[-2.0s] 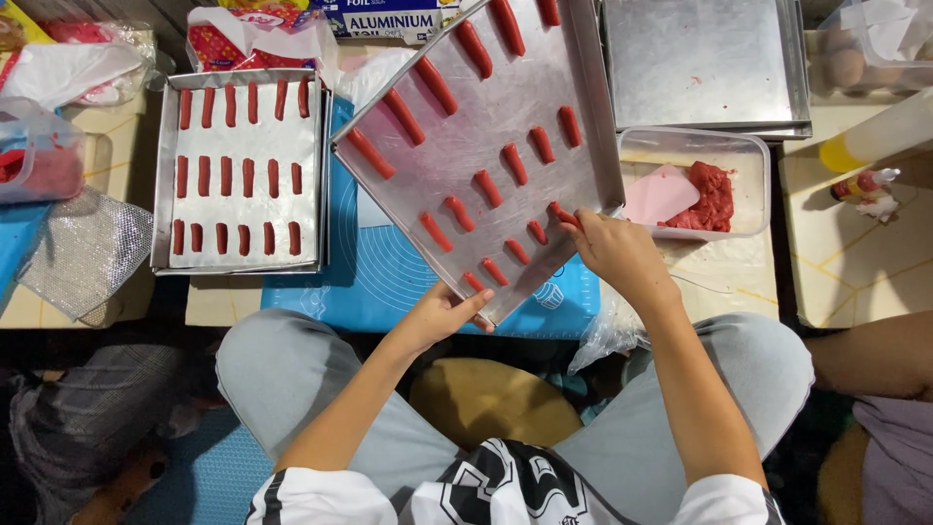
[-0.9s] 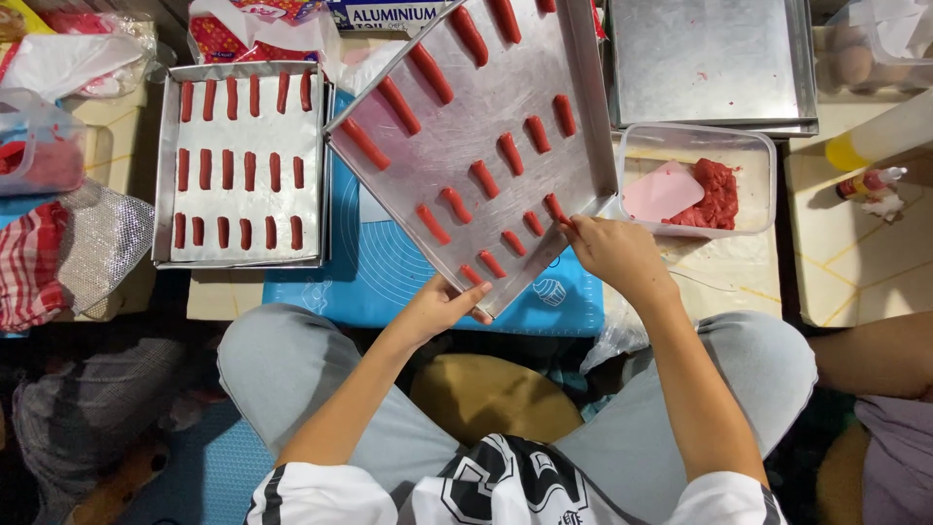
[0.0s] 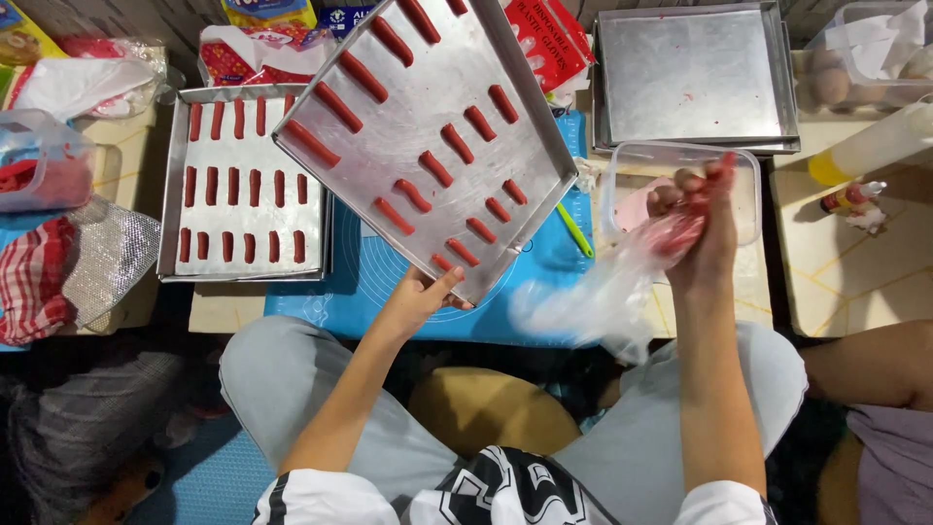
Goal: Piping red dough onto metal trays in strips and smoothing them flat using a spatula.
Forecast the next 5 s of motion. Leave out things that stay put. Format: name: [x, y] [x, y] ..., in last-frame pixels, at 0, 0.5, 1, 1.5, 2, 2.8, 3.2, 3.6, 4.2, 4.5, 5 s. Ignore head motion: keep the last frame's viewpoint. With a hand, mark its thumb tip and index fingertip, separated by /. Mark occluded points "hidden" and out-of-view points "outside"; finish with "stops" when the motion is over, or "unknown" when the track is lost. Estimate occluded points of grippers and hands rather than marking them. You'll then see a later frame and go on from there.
metal baking tray with red dough strips: [427, 134] [424, 125] [421, 126] [420, 127] [439, 136] [481, 156] [484, 156] [486, 157] [482, 154] stops
clear piping bag with red dough: [659, 244] [658, 255] [637, 263] [625, 262] [615, 273] [614, 292] stops
left hand: [461, 273]/[457, 251] [460, 269]/[455, 246] [460, 268]/[455, 244] [458, 269]/[454, 244] [458, 278]/[458, 253] [480, 297]/[483, 271] [481, 299]/[484, 273] [481, 300]/[484, 272] [481, 296]/[484, 270] stops
right hand: [711, 184]/[698, 175] [690, 198]/[656, 201] [684, 199]/[653, 236] [674, 197]/[638, 221] [611, 211]/[602, 227] [590, 224]/[602, 233] [585, 223]/[606, 232] [581, 224]/[603, 231] [583, 226]/[599, 230] stops

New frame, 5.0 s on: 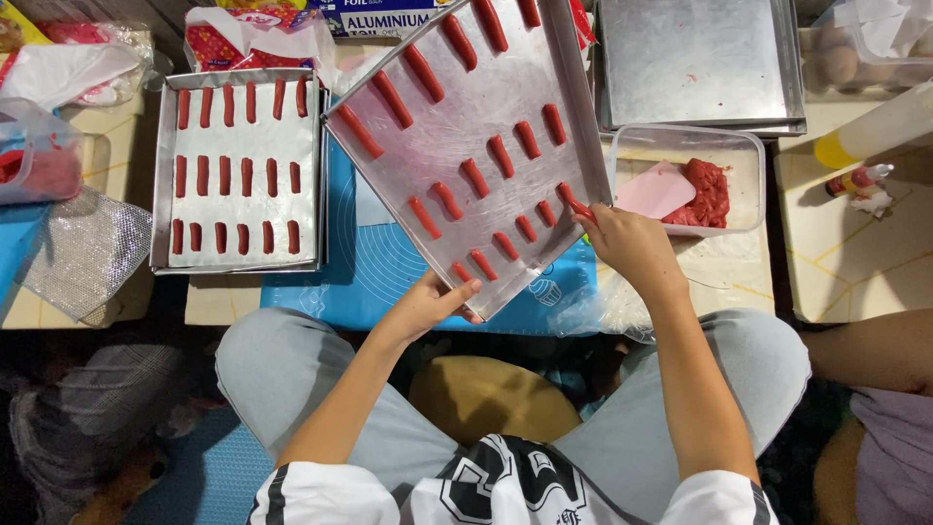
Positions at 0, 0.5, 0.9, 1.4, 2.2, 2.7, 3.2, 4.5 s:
metal baking tray with red dough strips: [474, 139] [478, 139] [490, 145] [388, 110] [344, 109] [352, 114] [385, 112] [391, 119]
clear piping bag with red dough: [615, 286] [615, 286] [618, 285] [716, 255] [694, 219] stops
lime green silicone spatula: [575, 209] [575, 209] [575, 209] [575, 209] [575, 209] [575, 209] [515, 206] [486, 276]
left hand: [477, 285]/[479, 256] [477, 285]/[478, 250] [477, 288]/[480, 258] [431, 250]/[435, 239] [376, 219]/[371, 193] [393, 229]/[384, 195] [397, 227]/[396, 202] [374, 235]/[389, 217]
right hand: [585, 220]/[594, 216] [586, 221]/[593, 216] [586, 223]/[596, 219] [684, 177]/[691, 198] [647, 182]/[647, 183] [593, 175]/[599, 174] [570, 235]/[554, 209] [586, 263]/[585, 262]

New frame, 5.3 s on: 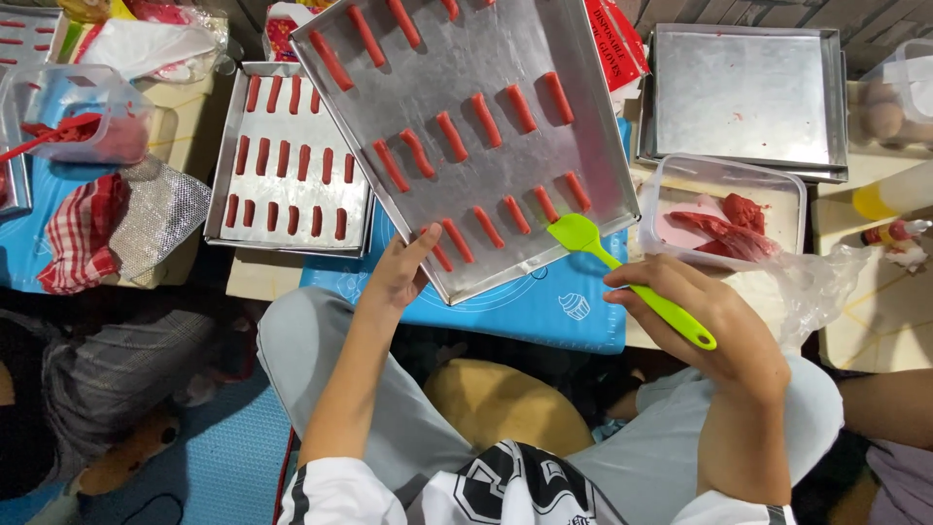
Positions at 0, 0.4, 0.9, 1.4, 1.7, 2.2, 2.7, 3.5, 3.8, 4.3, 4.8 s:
metal baking tray with red dough strips: [466, 127] [469, 128] [463, 125] [465, 123] [476, 131] [481, 133] [489, 140] [492, 145] stops
lime green silicone spatula: [624, 274] [667, 275] [675, 276] [655, 281] [693, 282] [685, 259] [663, 271] [686, 257] [695, 261] [699, 261] [644, 261]
right hand: [625, 307]/[615, 283] [663, 292]/[659, 283] [665, 292]/[661, 278] [649, 310]/[637, 279] [681, 297]/[675, 276] [681, 263]/[680, 256] [660, 274]/[660, 269] [682, 258]/[677, 258] [704, 260]/[690, 262] [701, 259]/[692, 257] [641, 268]/[642, 262]

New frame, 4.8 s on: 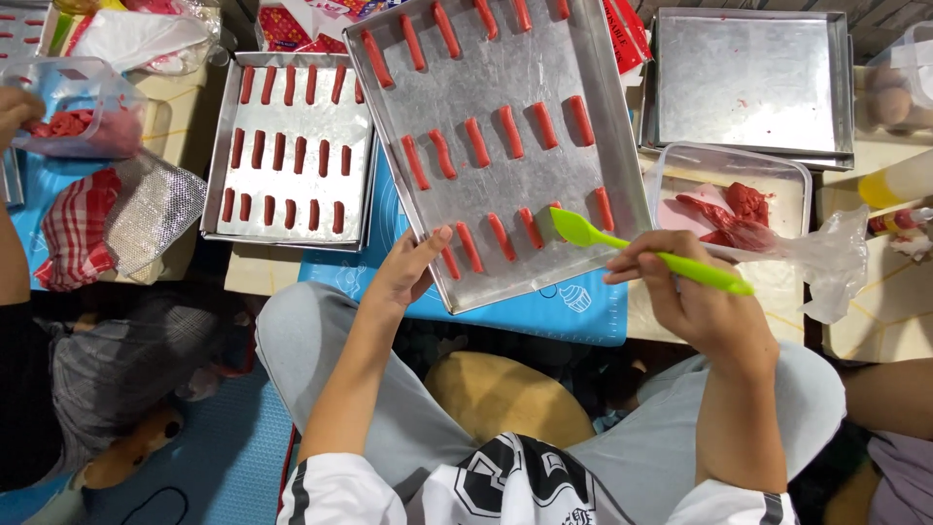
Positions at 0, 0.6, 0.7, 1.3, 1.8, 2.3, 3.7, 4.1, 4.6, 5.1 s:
metal baking tray with red dough strips: [494, 139] [497, 140] [494, 138] [496, 139] [496, 137] [500, 140] [500, 140] [504, 140] [503, 138] [514, 147]
lime green silicone spatula: [643, 252] [672, 239] [670, 243] [662, 251] [625, 270] [625, 264] [611, 273] [591, 289] [602, 278] [589, 278]
left hand: [443, 235]/[449, 224] [445, 235]/[450, 222] [443, 233]/[449, 221] [444, 234]/[451, 222] [446, 235]/[452, 221] [447, 236]/[455, 229] [456, 240]/[458, 223] [453, 236]/[459, 227] [456, 232]/[464, 226] [463, 237]/[469, 230]
right hand: [640, 260]/[641, 254] [674, 236]/[669, 237] [675, 242]/[670, 245] [669, 250]/[662, 251] [618, 280]/[622, 268] [616, 268]/[608, 261] [615, 293]/[606, 285] [596, 300]/[591, 296] [603, 285]/[590, 285] [592, 282]/[580, 280]

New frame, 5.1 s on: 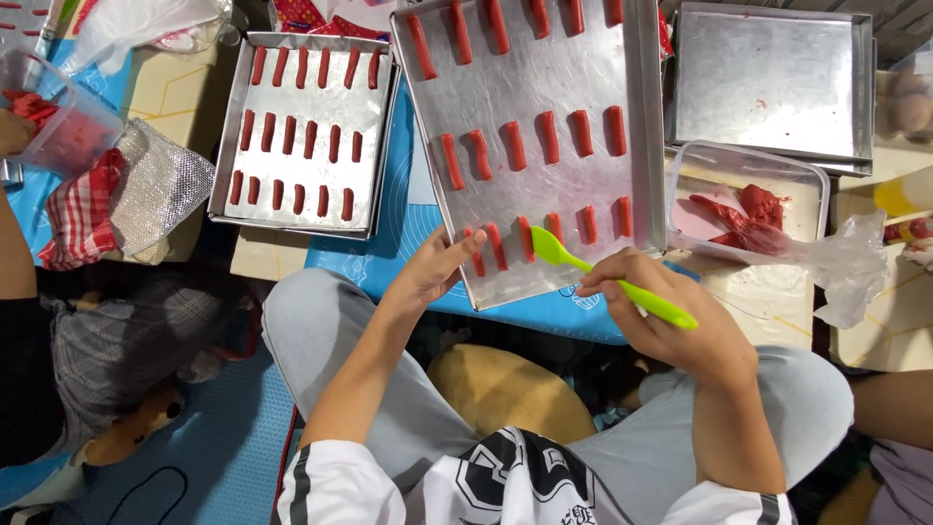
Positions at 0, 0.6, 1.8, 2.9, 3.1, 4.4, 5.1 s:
metal baking tray with red dough strips: [532, 141] [515, 128] [509, 126] [518, 131] [498, 119] [509, 119] [517, 124]
lime green silicone spatula: [606, 277] [599, 304] [565, 317] [561, 306] [546, 333] [577, 308] [616, 274]
left hand: [476, 231]/[482, 224] [460, 226]/[480, 218] [466, 225]/[491, 205] [455, 222]/[487, 210] [432, 215]/[483, 201] [421, 209]/[464, 203] [428, 212]/[455, 199]
right hand: [610, 281]/[597, 279] [604, 311]/[588, 307] [563, 333]/[549, 321] [569, 338]/[542, 309] [549, 356]/[529, 333] [583, 333]/[566, 308] [624, 314]/[605, 277]

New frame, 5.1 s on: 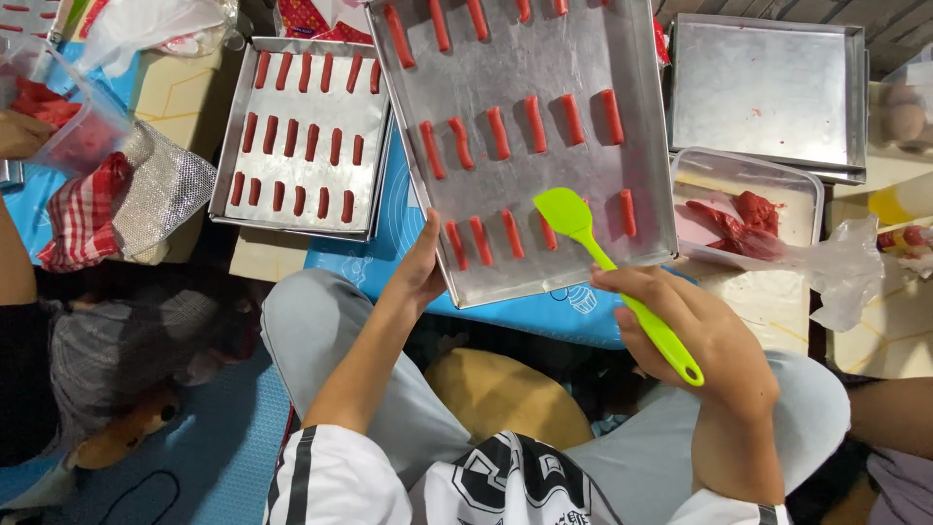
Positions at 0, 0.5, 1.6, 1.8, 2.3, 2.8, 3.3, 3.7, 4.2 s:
metal baking tray with red dough strips: [519, 128] [511, 122] [509, 122] [502, 117] [508, 126] [432, 96] [513, 125] [546, 175] [566, 163]
lime green silicone spatula: [615, 277] [641, 312] [674, 275] [675, 290] [706, 247] [574, 238] [560, 284] hidden hidden
left hand: [429, 214]/[455, 202] [422, 205]/[449, 195] [431, 211]/[454, 202] [424, 207]/[445, 196] [432, 206]/[452, 194] [409, 171]/[415, 161] [411, 185]/[418, 181] [449, 196]/[468, 180] [457, 261]/[468, 231]
right hand: [623, 317]/[604, 280] [649, 335]/[632, 312] [671, 296]/[660, 269] [681, 306]/[664, 289] [694, 282]/[697, 246] [581, 261]/[574, 242] [669, 222]/[626, 212] [641, 237]/[633, 209] [659, 242]/[657, 208]

